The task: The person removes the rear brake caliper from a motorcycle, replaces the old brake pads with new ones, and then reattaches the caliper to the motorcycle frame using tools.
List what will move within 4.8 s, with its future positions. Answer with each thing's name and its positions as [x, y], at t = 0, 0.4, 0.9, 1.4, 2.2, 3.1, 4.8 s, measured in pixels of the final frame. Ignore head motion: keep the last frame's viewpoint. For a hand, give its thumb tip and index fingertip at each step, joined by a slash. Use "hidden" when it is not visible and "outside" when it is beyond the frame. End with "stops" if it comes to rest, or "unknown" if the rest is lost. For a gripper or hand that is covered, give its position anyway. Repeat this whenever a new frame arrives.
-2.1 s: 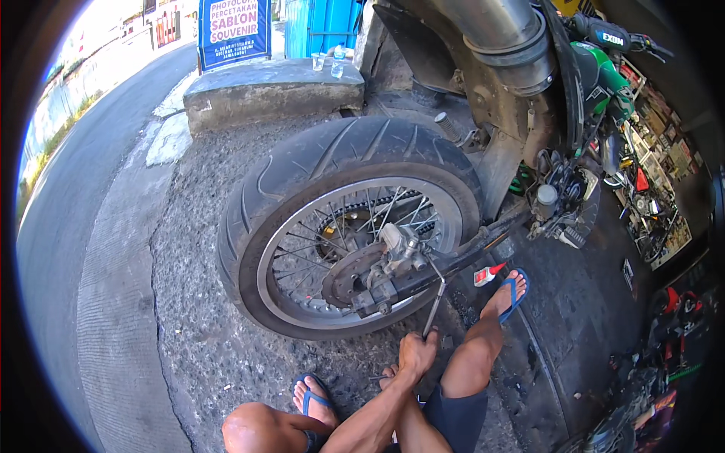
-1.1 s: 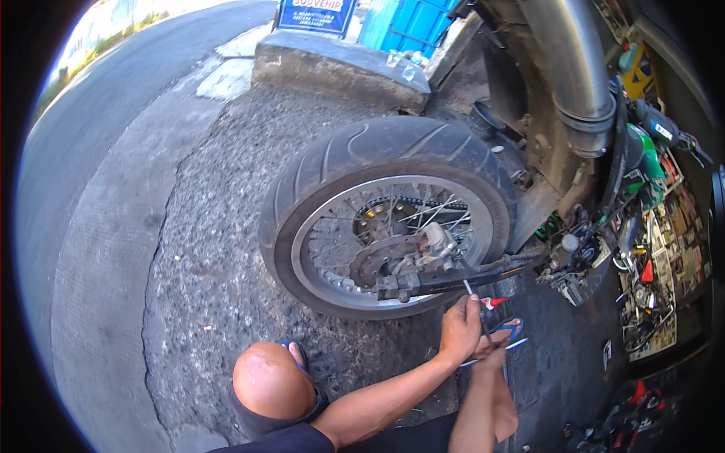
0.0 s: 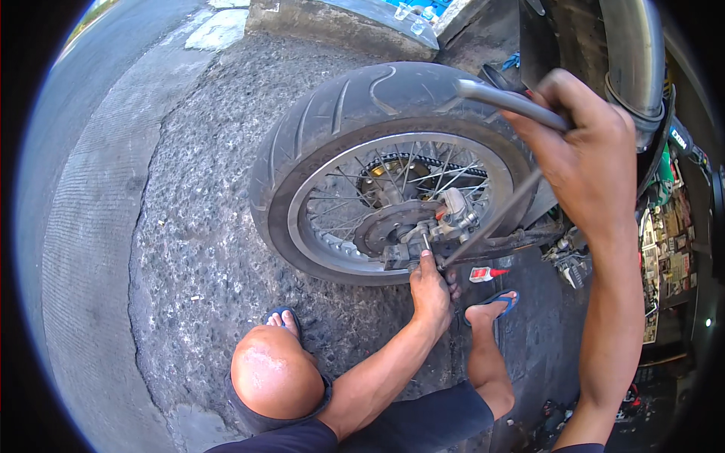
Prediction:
L-shaped metal hex key: [427, 245] [425, 243] [419, 242] [411, 244] [406, 245] [423, 250] [434, 246]
T-handle socket wrench: [510, 206] [466, 181] [504, 275] [420, 321] [379, 316] [531, 249] [538, 251]
left hand: [422, 249]/[441, 264] [419, 246]/[437, 261] [416, 247]/[435, 263] [411, 252]/[422, 264] [408, 251]/[407, 270] [417, 260]/[440, 268] [428, 254]/[453, 264]
right hand: [516, 106]/[549, 117] [459, 80]/[480, 75] [578, 252]/[568, 257] [435, 309]/[426, 312] [366, 311]/[356, 315] [598, 192]/[599, 210] [634, 165]/[628, 148]

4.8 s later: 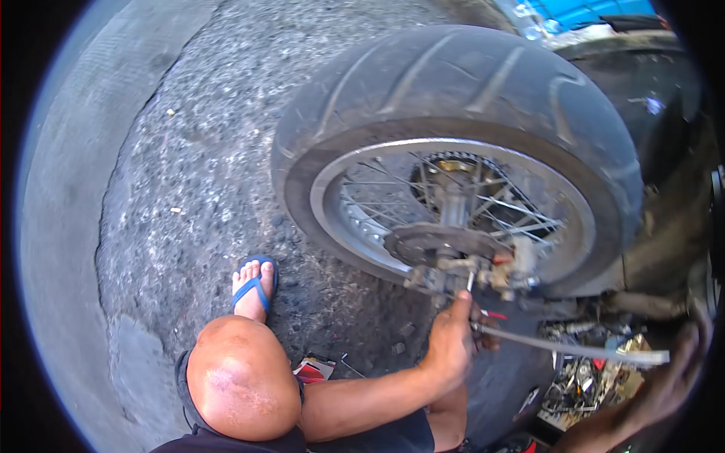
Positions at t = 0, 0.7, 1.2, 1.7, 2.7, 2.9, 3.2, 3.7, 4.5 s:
L-shaped metal hex key: [470, 283] [518, 306] [517, 304] [520, 305] hidden hidden hidden hidden [347, 327]
T-handle socket wrench: [566, 349] [616, 385] [651, 394] [662, 392] [589, 255] [578, 282] [601, 221] [503, 404] [377, 308]
left hand: [460, 289]/[479, 312] [498, 297]/[510, 318] [496, 294]/[506, 314] [499, 290]/[508, 306] [505, 283]/[522, 288] [504, 286]/[518, 291] [499, 287]/[509, 293] [440, 330]/[437, 326] [332, 351]/[334, 346]
right hand: [686, 335]/[690, 312] [674, 335]/[679, 332] [675, 293]/[687, 281] [640, 266]/[663, 263] [530, 280]/[534, 277] [543, 341]/[550, 329] [557, 377]/[542, 350] [527, 361]/[530, 350] [392, 326]/[389, 330]

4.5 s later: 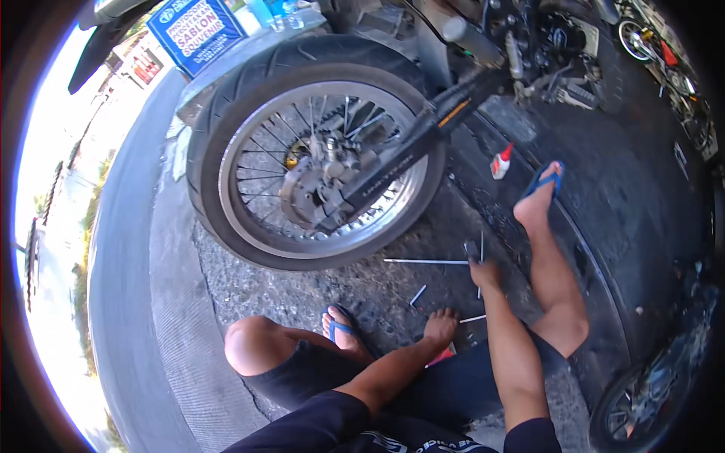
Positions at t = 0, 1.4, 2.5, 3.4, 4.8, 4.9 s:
metal ring spanner: [469, 319] [395, 169] [365, 153] [367, 147] [384, 150] [385, 148]
left hand: [452, 324]/[453, 319] [344, 182]/[322, 174] [363, 168]/[332, 162] stops
right hand: [467, 260]/[474, 264] [410, 181]/[403, 172] [369, 154]/[373, 139] [367, 156]/[375, 136] [386, 159]/[389, 143] [385, 159]/[388, 142]

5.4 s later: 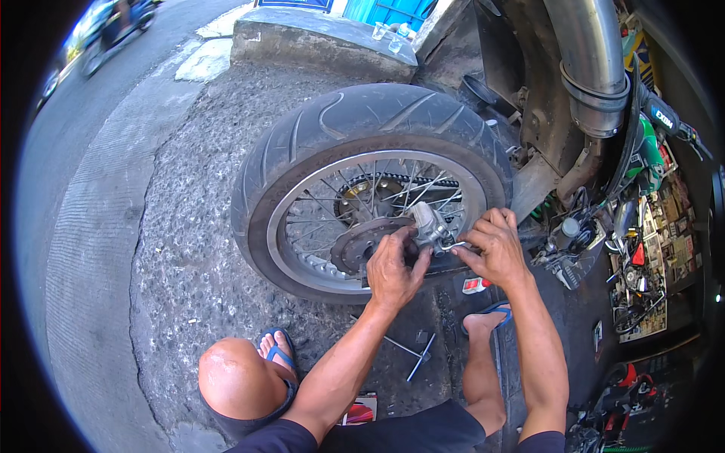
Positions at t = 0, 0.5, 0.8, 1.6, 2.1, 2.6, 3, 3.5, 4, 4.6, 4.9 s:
T-handle socket wrench: [408, 349] [408, 349] [408, 349] [408, 349] [408, 349] [408, 349] [410, 345] [390, 348] [438, 351] [419, 334] [444, 331]
metal ring spanner: [457, 245] [446, 238] [459, 238] [454, 244] [460, 254] [383, 340] [371, 340] [353, 348] [414, 342] [371, 345] [388, 350]
left hand: [425, 249]/[409, 228] [425, 250]/[409, 228] [423, 249]/[408, 229] [417, 249]/[404, 227] [402, 261]/[395, 246] [356, 360]/[352, 350] [351, 347]/[344, 343] [354, 341]/[347, 351] [414, 354]/[395, 352] [377, 355]/[358, 352] [391, 355]/[372, 357]
right hand: [456, 254]/[463, 240] [453, 249]/[464, 238] [455, 248]/[467, 238] [452, 253]/[462, 242] [458, 275]/[474, 272] [388, 344]/[388, 340] [380, 348]/[380, 342] [366, 352]/[365, 349] [557, 365]/[554, 359] [455, 298]/[473, 303] [461, 291]/[470, 297]

